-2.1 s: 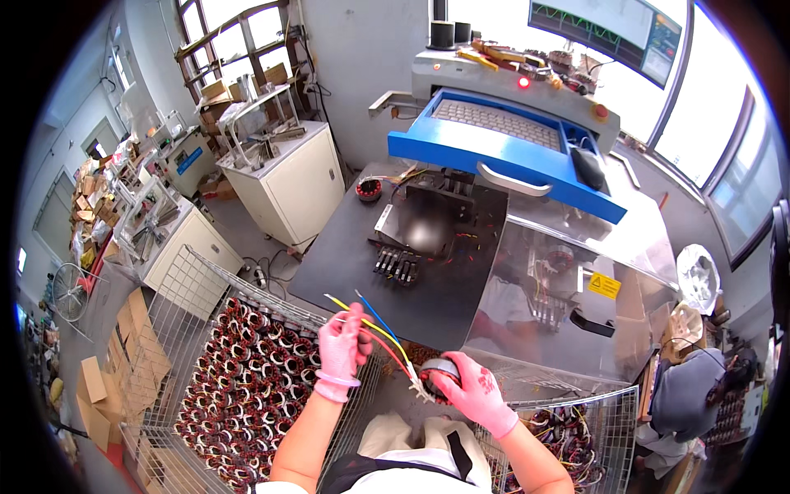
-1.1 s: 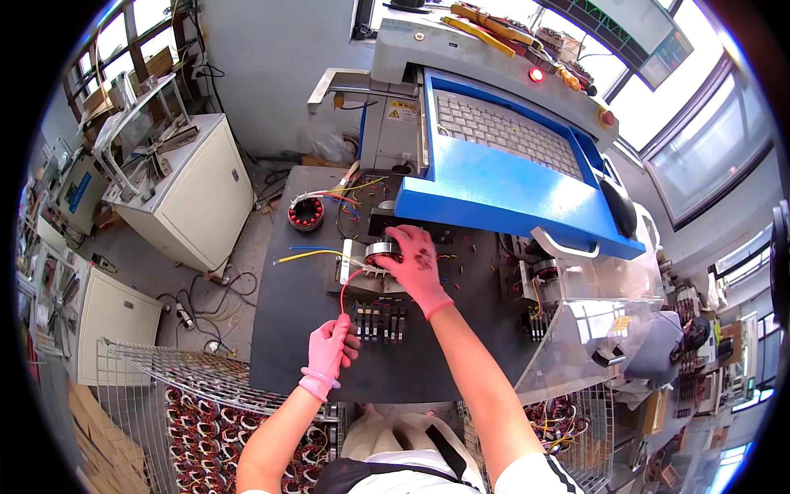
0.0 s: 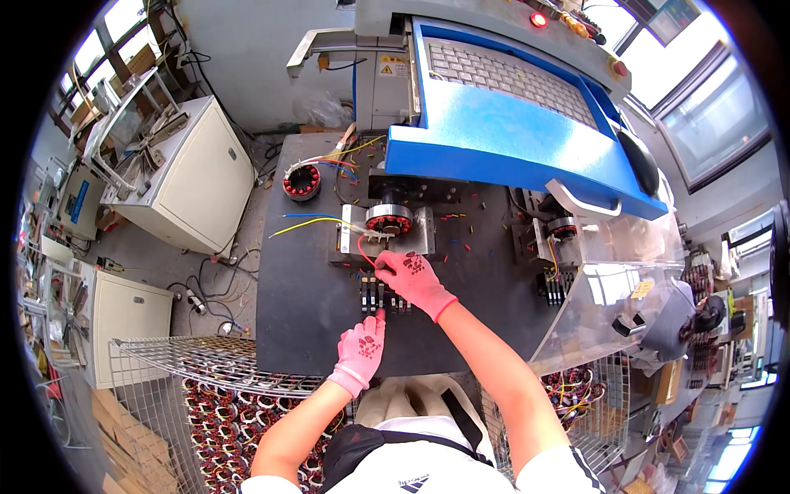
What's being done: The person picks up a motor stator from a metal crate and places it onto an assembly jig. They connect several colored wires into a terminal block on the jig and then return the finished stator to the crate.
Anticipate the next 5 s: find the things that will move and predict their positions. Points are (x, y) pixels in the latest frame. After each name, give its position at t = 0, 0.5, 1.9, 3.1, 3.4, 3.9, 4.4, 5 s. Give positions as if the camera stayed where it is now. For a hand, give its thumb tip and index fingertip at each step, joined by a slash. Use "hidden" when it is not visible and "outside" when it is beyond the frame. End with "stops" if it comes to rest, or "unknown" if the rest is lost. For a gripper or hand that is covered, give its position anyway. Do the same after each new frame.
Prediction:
left hand: (375, 333)/(378, 314) (297, 231)/(273, 220) (369, 298)/(364, 293) (276, 255)/(304, 246) (370, 327)/(370, 314) (369, 334)/(365, 309) (356, 324)/(343, 296) (356, 327)/(342, 298)
right hand: (379, 273)/(383, 268) (406, 225)/(403, 198) (359, 262)/(360, 267) (352, 262)/(356, 277) (364, 267)/(367, 270) (370, 275)/(376, 272) (411, 223)/(408, 194) (399, 225)/(402, 192)

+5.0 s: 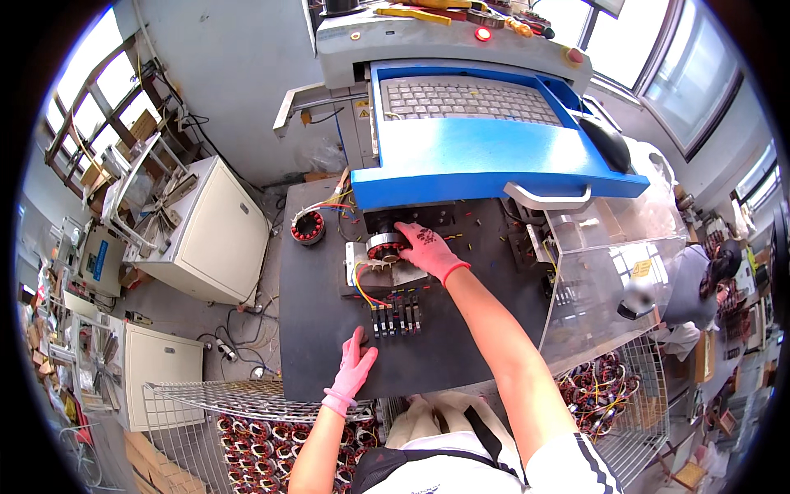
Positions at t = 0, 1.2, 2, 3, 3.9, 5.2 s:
red-wound motor stator with colored wires: (386, 245) (389, 274) (389, 274) (389, 274) hidden hidden
red-wound motor stator with colored wires: (555, 230) (555, 230) (555, 230) (582, 317) outside outside
clear sliding safety cover with black handle and yellow label: (611, 272) (493, 281) (378, 307) stops
left hand: (373, 353)/(358, 329) (499, 431)/(488, 421) (568, 359)/(562, 329) (555, 396)/(548, 388) outside outside
right hand: (400, 254)/(398, 223) (593, 345)/(584, 350) (512, 379)/(498, 368) (590, 296)/(574, 290) outside outside

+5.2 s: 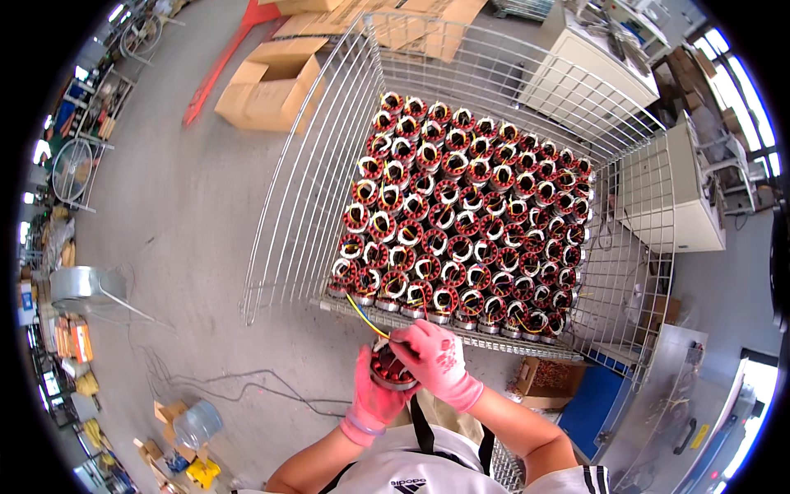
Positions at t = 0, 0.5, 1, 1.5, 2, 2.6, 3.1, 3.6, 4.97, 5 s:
red-wound motor stator with colored wires: (394, 364) (349, 354) (346, 244) (351, 244) (346, 245) hidden hidden hidden hidden hidden
red-wound motor stator with colored wires: hidden hidden hidden hidden hidden hidden outside (486, 461) outside outside
left hand: (362, 349)/(400, 340) (342, 351)/(365, 342) (360, 405)/(369, 397) (367, 405)/(372, 395) (366, 395)/(374, 385) (487, 429)/(494, 411) (512, 490)/(527, 489) (513, 484)/(529, 485) (658, 328)/(654, 334) (641, 342)/(637, 345)
right hand: (395, 345)/(400, 338) (367, 375)/(374, 362) (354, 262)/(356, 254) (351, 261)/(356, 253) (385, 291)/(386, 282) outside (459, 449)/(454, 444) (472, 419)/(467, 413) outside outside

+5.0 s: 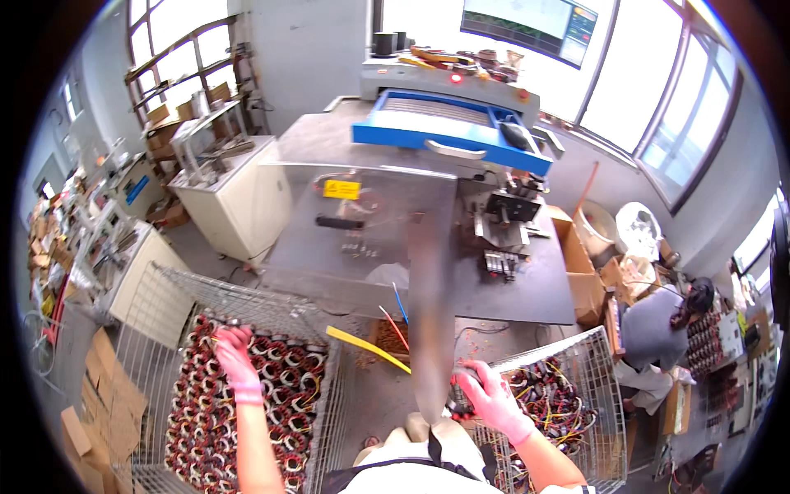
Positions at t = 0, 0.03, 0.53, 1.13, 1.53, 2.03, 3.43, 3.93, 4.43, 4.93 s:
red-wound motor stator with colored wires: (460, 394) (467, 374) (529, 270) (505, 213) (501, 216) (496, 227) (503, 218) stops
left hand: (223, 336)/(228, 339) (247, 341)/(251, 343) (461, 243)/(463, 253) (485, 259)/(482, 254) (482, 256)/(480, 249) (483, 255)/(481, 249) (489, 308)/(489, 289) (470, 198)/(472, 199) (491, 300)/(488, 280) (479, 272)/(473, 264)
right hand: (462, 377)/(465, 363) (468, 367)/(469, 355) (513, 288)/(517, 277) (498, 224)/(500, 209) (502, 234)/(503, 230) (506, 233)/(505, 217) (495, 257)/(497, 256) (489, 224)/(486, 236) (497, 252)/(500, 254) (489, 259)/(494, 254)

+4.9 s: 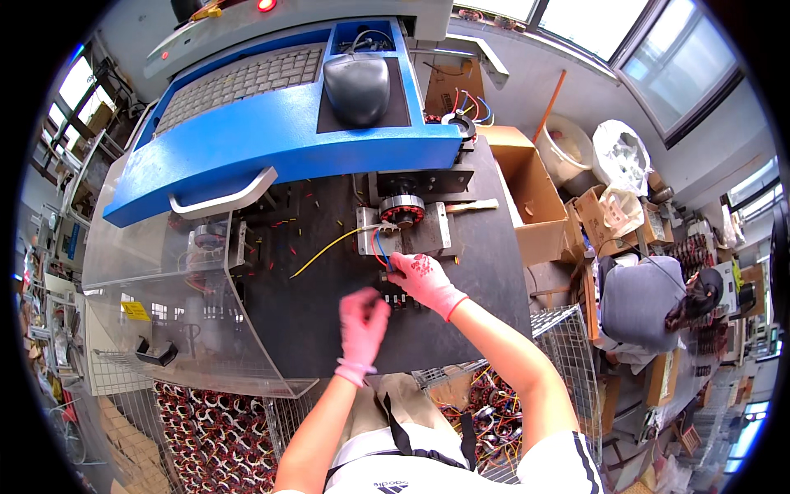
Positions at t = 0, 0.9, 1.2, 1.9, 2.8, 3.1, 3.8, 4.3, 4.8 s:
red-wound motor stator with colored wires: (209, 235) (209, 235) (209, 235) (209, 235) (209, 235) (209, 235) (210, 260) (212, 410) outside
clear sliding safety cover with black handle and yellow label: (173, 303) (173, 303) (173, 303) (185, 299) (429, 288) stops
left hand: (374, 302)/(366, 289) (390, 336)/(386, 306) (390, 337)/(385, 307) (342, 418)/(342, 397) (230, 338)/(213, 320) (240, 332)/(227, 312) (237, 332)/(225, 307) (196, 397)/(222, 376) outside/(269, 475)
right hand: (388, 276)/(396, 266) (391, 274)/(399, 267) (386, 276)/(394, 269) (302, 393)/(299, 377) (595, 325)/(597, 314) (201, 323)/(199, 290) (216, 255)/(216, 231) (191, 356)/(200, 352) (241, 478)/(238, 471)

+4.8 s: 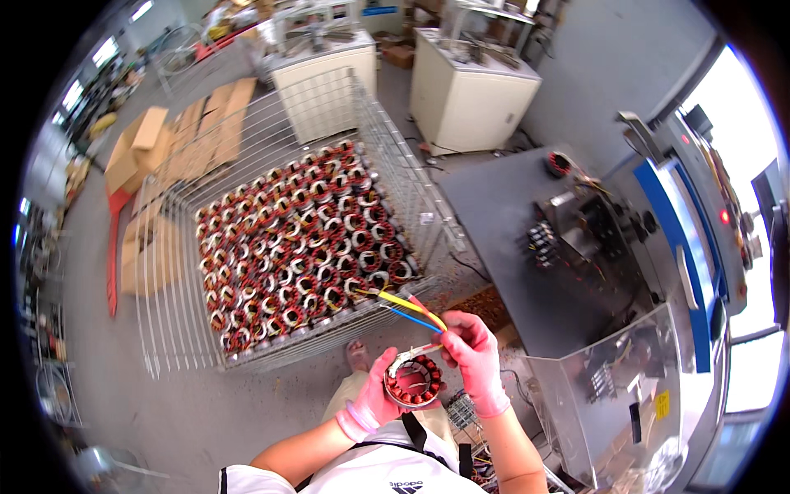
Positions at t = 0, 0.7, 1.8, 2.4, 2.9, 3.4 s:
red-wound motor stator with colored wires: (412, 379) (217, 408) (187, 366) (205, 378) (243, 317) (251, 318)
left hand: (388, 346)/(430, 355) (211, 395)/(232, 391) (190, 364)/(209, 354) (202, 375)/(218, 364) (267, 429)/(279, 423) (272, 430)/(281, 419)
right hand: (443, 336)/(441, 327) (226, 413)/(229, 411) (188, 358)/(189, 354) (218, 392)/(219, 382) (248, 332)/(251, 326) (251, 332)/(256, 326)

